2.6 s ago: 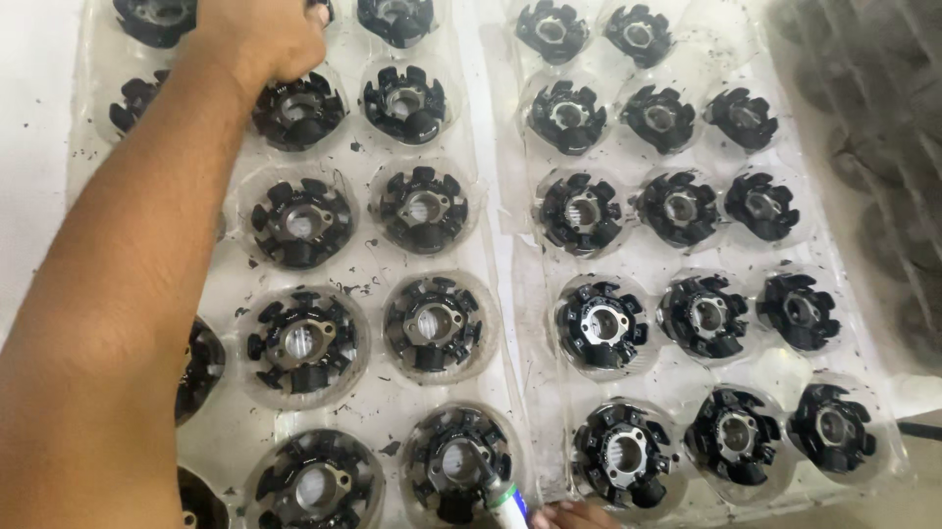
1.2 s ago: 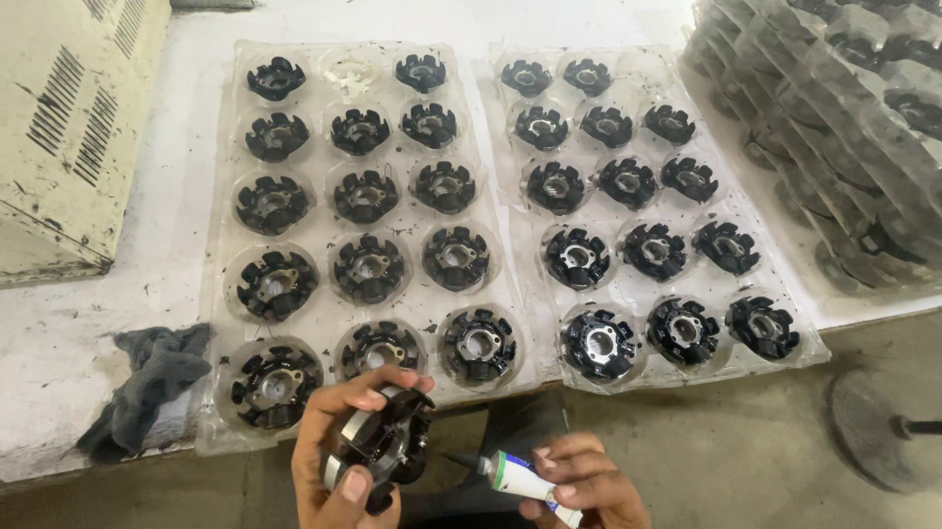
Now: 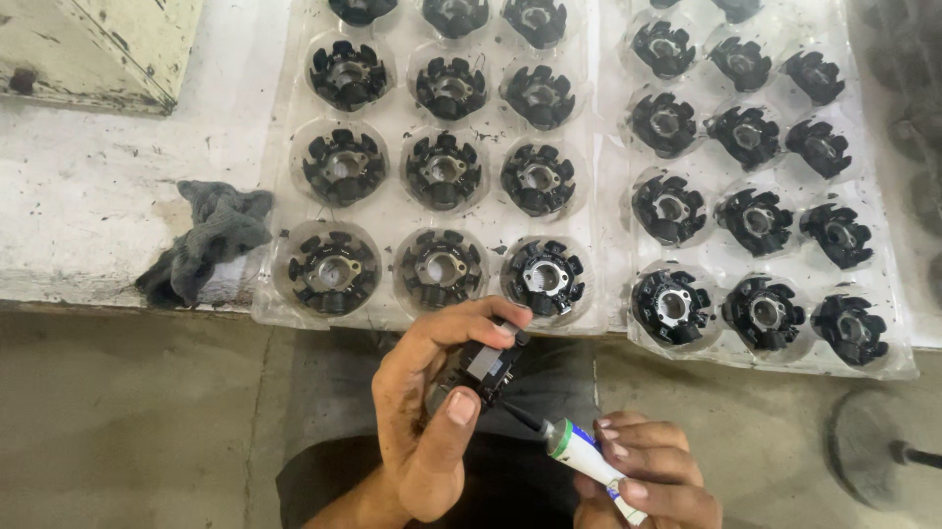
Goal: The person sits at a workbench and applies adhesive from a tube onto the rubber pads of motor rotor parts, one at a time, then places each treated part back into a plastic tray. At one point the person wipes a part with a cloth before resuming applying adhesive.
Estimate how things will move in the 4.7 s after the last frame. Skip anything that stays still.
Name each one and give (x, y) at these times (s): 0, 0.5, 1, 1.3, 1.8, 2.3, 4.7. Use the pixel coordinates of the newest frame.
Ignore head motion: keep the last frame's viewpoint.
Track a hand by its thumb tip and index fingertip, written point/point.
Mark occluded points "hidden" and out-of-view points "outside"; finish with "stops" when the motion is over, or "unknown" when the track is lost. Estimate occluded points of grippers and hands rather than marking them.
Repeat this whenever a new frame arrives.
white adhesive tube with black nozzle: (586, 458) (576, 459) (581, 463) (583, 466) (610, 454) (599, 451) hidden
black motor rotor with metal hub: (474, 376) (475, 373) (480, 363) (480, 361) (478, 358) (485, 358) outside
left hand: (469, 393)/(497, 332) (477, 386)/(502, 342) (477, 378)/(504, 338) (475, 376)/(502, 336) (421, 345)/(473, 304) (431, 338)/(483, 313) outside
right hand: (573, 460)/(635, 479) (579, 470)/(616, 483) (579, 474)/(624, 489) (577, 476)/(630, 494) (609, 455)/(665, 476) (594, 454)/(646, 478) (571, 457)/(574, 451)

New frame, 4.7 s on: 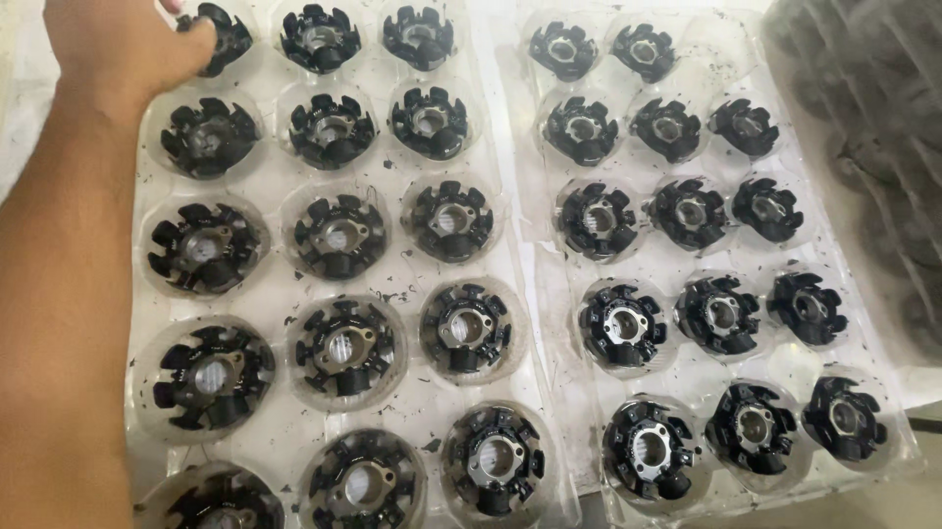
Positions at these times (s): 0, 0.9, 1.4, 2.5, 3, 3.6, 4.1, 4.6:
white adhesive tube with black nozzle: hidden (560, 528) (577, 451) outside outside outside outside outside
black motor rotor with metal hub: (215, 40) (322, 155) outside outside outside outside outside outside
left hand: (208, 32)/(177, 25) (375, 181)/(320, 182) outside outside outside outside outside outside
right hand: outside outside (593, 484)/(606, 457) outside outside outside outside outside

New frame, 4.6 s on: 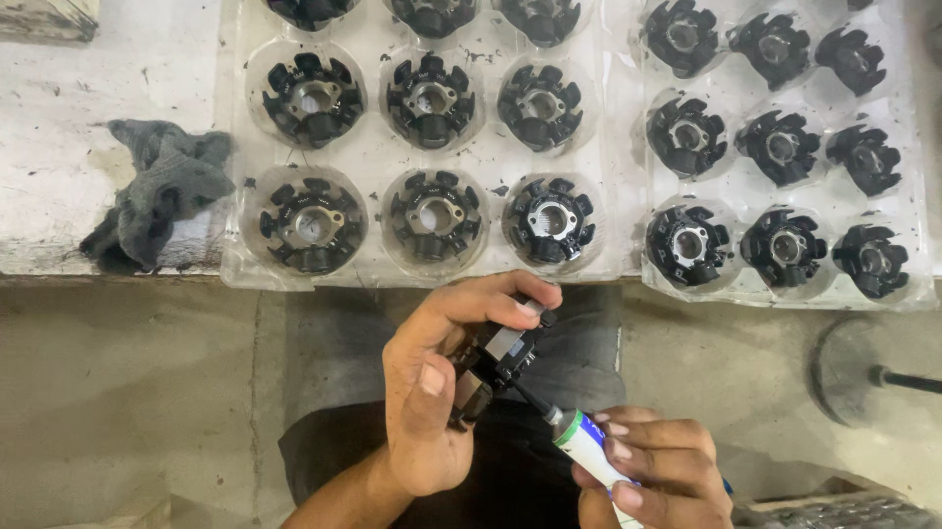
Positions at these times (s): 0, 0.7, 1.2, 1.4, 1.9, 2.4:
white adhesive tube with black nozzle: (590, 451) (621, 439) (606, 432) (605, 429) (631, 393) (608, 359)
black motor rotor with metal hub: (490, 364) (494, 336) (498, 336) (497, 335) (459, 302) (393, 238)
left hand: (422, 363)/(518, 323) (429, 309)/(490, 268) (437, 304)/(498, 274) (437, 299)/(501, 276) (398, 266)/(466, 241) (346, 182)/(405, 176)
right hand: (568, 458)/(624, 480) (616, 433)/(687, 464) (602, 435)/(661, 460) (590, 432)/(645, 456) (630, 404)/(673, 412) (602, 366)/(646, 367)

